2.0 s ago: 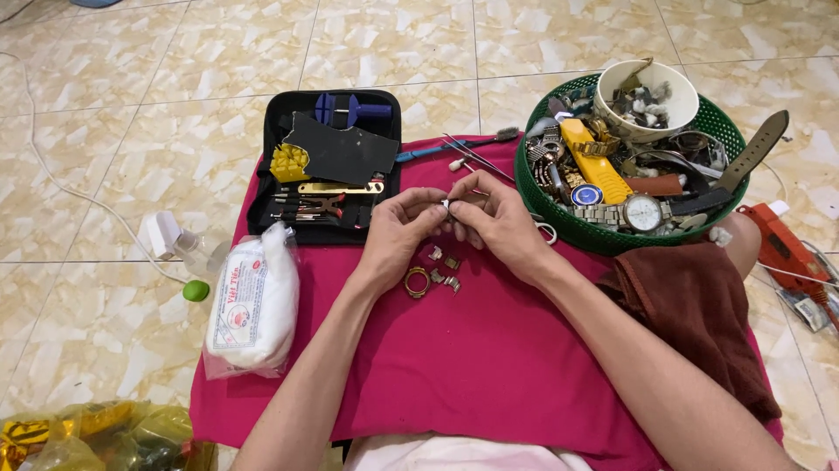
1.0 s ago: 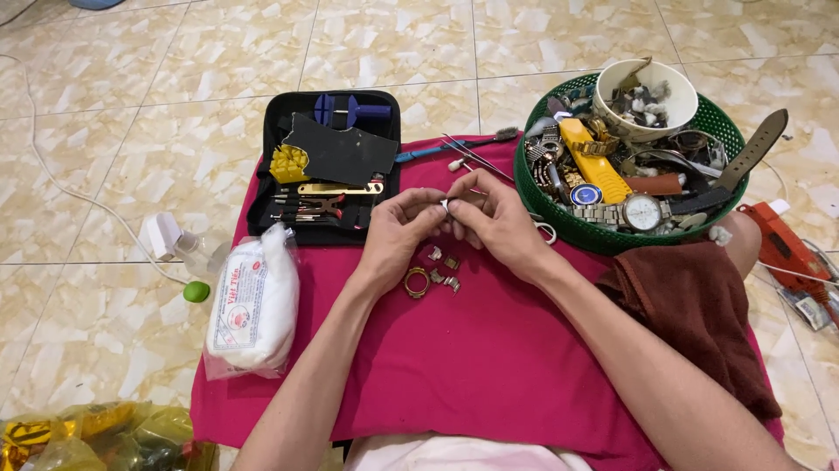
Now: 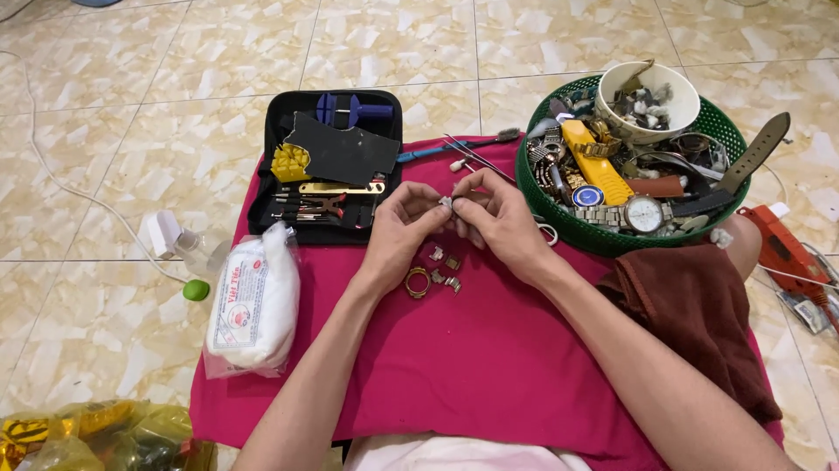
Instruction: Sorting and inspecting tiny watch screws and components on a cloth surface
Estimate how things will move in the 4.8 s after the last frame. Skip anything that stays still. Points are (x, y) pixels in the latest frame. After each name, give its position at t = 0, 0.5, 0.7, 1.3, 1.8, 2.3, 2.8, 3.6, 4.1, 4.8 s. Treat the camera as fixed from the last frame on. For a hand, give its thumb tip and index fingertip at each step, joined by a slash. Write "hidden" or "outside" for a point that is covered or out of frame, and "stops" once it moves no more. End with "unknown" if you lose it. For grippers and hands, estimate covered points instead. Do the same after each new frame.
right hand: (458, 205)/(453, 192) (460, 204)/(456, 190) (460, 206)/(456, 191) (460, 206)/(455, 192) (459, 206)/(454, 192) (459, 205)/(454, 191) (471, 194)/(470, 181) (462, 205)/(457, 190) stops

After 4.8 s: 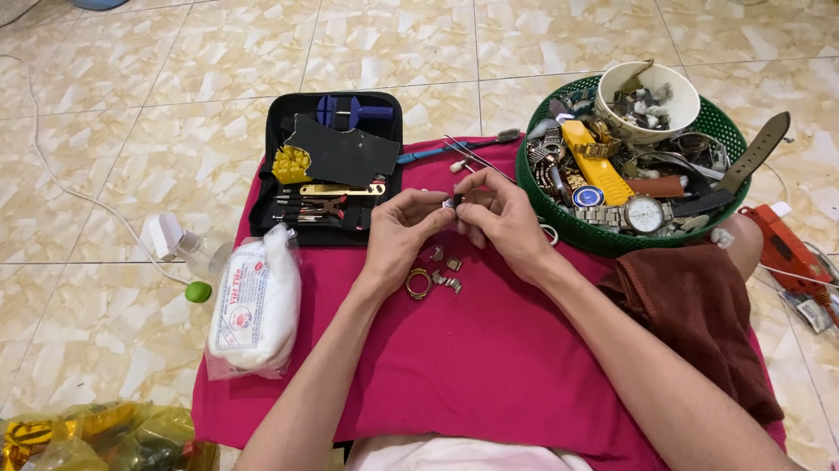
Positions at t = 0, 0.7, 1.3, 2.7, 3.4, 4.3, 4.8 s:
right hand: (460, 209)/(455, 190) (460, 211)/(459, 190) (460, 209)/(462, 190) (461, 210)/(462, 192) (468, 199)/(472, 184) (459, 208)/(458, 190) (457, 209)/(458, 194)

